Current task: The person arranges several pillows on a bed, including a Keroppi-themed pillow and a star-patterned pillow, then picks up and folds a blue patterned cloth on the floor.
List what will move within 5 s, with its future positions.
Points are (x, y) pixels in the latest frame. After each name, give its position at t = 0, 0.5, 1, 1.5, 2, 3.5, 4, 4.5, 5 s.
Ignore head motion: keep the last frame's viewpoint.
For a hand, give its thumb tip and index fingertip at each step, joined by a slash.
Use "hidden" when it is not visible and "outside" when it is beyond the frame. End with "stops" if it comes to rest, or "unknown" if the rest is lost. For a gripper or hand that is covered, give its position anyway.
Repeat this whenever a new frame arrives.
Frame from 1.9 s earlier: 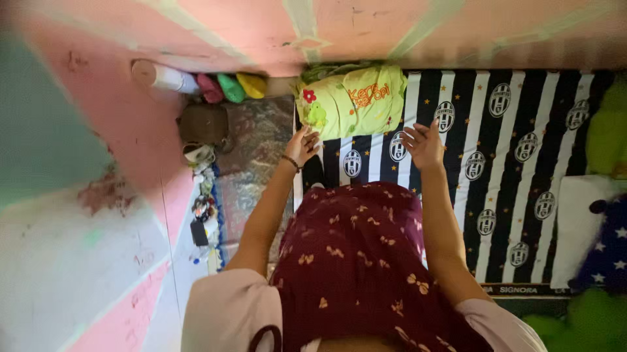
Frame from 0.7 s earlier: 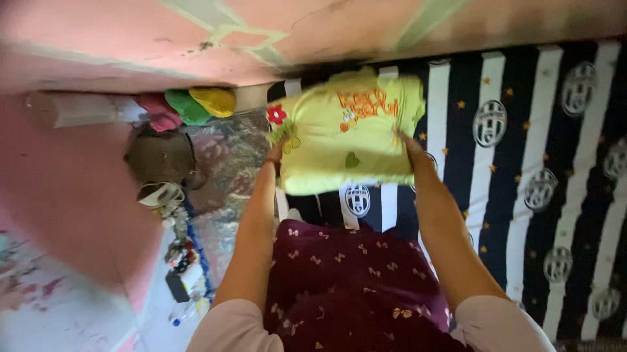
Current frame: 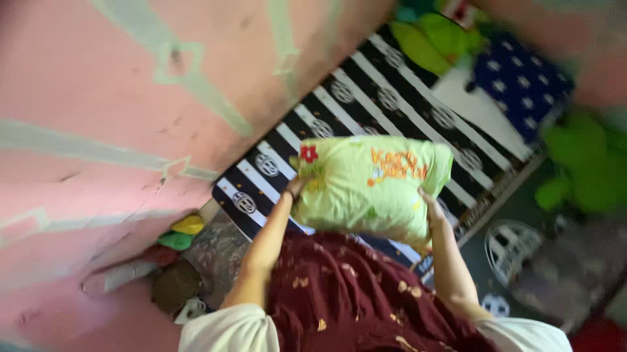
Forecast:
light green Keroppi pillow: (370, 186) (476, 228) (535, 248) outside (614, 187) outside stops
left hand: (319, 175)/(319, 169) (441, 174)/(439, 169) (524, 184)/(519, 185) (593, 136)/(584, 149) (596, 131)/(584, 147) outside outside outside outside
right hand: (418, 187)/(409, 189) (517, 275)/(508, 258) (571, 303)/(562, 289) outside outside outside outside outside outside

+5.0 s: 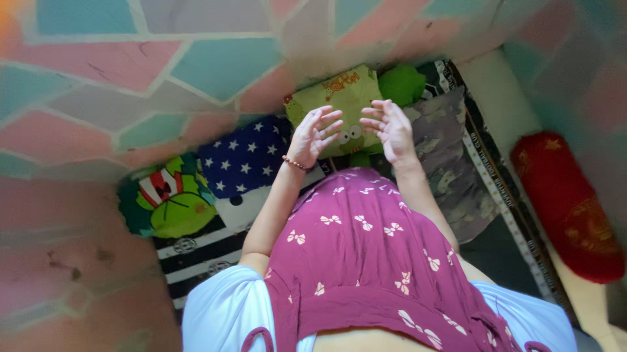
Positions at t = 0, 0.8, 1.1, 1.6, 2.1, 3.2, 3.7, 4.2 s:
left hand: (317, 113)/(329, 109) (275, 183)/(291, 189) (284, 211)/(298, 218) (332, 311)/(342, 320) outside outside outside outside
right hand: (389, 104)/(375, 104) (358, 240)/(341, 221) (360, 279)/(341, 256) outside outside outside outside outside

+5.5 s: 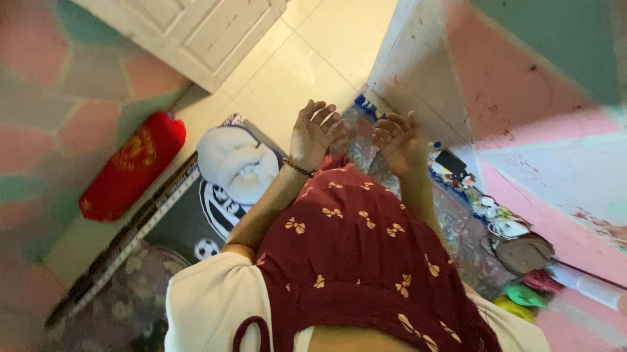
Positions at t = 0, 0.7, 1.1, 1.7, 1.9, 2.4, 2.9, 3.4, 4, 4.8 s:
left hand: (308, 104)/(323, 107) outside outside outside outside outside outside outside outside outside
right hand: (416, 115)/(393, 117) outside outside outside outside outside outside outside outside outside

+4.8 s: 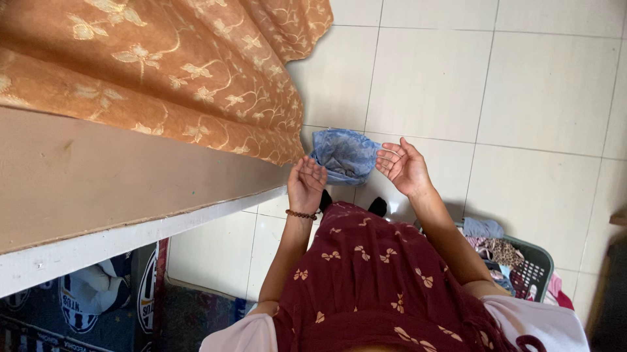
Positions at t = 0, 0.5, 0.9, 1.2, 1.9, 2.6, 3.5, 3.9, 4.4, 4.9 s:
blue patterned cloth: (343, 155) (343, 155) (343, 155) (343, 155) (345, 156) (418, 157) (508, 149) (553, 153) (530, 131) (598, 123)
left hand: (300, 162)/(305, 160) (317, 133)/(322, 134) (321, 149)/(325, 149) (320, 161)/(324, 161) (324, 183)/(328, 184) (360, 171)/(364, 173) (523, 131)/(545, 136) (581, 70)/(619, 83) outside outside
right hand: (403, 139)/(385, 146) (374, 125)/(360, 131) (377, 132)/(369, 134) (362, 139)/(356, 143) (358, 165)/(355, 170) (425, 162)/(421, 158) (466, 225)/(482, 213) (547, 278)/(555, 278) (558, 306)/(572, 304) (502, 233)/(508, 224)

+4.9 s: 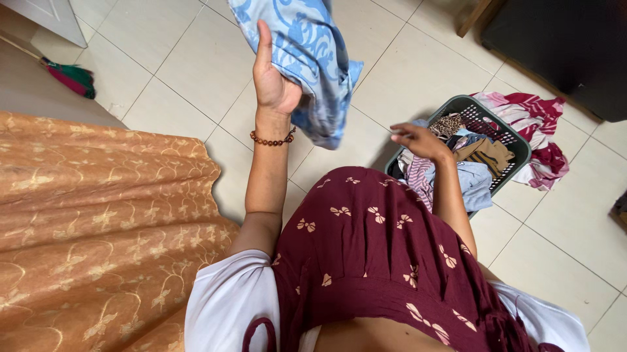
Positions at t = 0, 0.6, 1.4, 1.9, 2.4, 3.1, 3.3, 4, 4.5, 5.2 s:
blue patterned cloth: (309, 59) (297, 76) (339, 77) (327, 80) (336, 97) (391, 107) (376, 105) (374, 122) (388, 115) (351, 111)
left hand: (258, 26)/(289, 6) (227, 45)/(258, 26) (217, 36)/(233, 12) unknown
right hand: (392, 140)/(391, 129) (371, 134)/(367, 120) (429, 115)/(421, 122) (331, 145)/(345, 114) (400, 100)/(383, 89) (380, 124)/(382, 88) (372, 124)/(378, 101) (394, 102)/(407, 97) (416, 98)/(434, 90) (381, 105)/(393, 83)

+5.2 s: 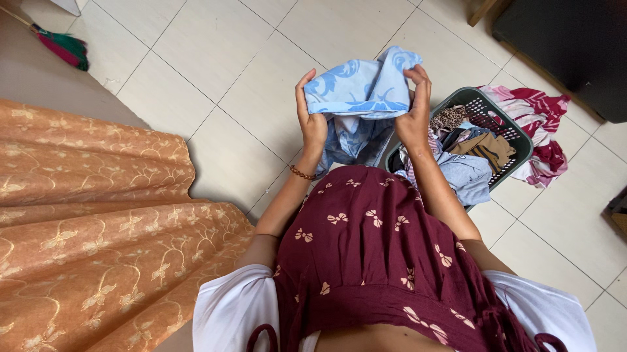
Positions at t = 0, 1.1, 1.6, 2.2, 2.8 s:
blue patterned cloth: (361, 98) (353, 107) (353, 109) (356, 108) (378, 124)
left hand: (313, 91)/(313, 72) (316, 98)/(315, 81) (316, 99)/(316, 85) (320, 95)/(322, 82) (361, 105)/(362, 85)
right hand: (392, 93)/(406, 71) (378, 108)/(387, 107) (377, 109)/(385, 109) (384, 106)/(388, 108) (407, 123)/(412, 114)

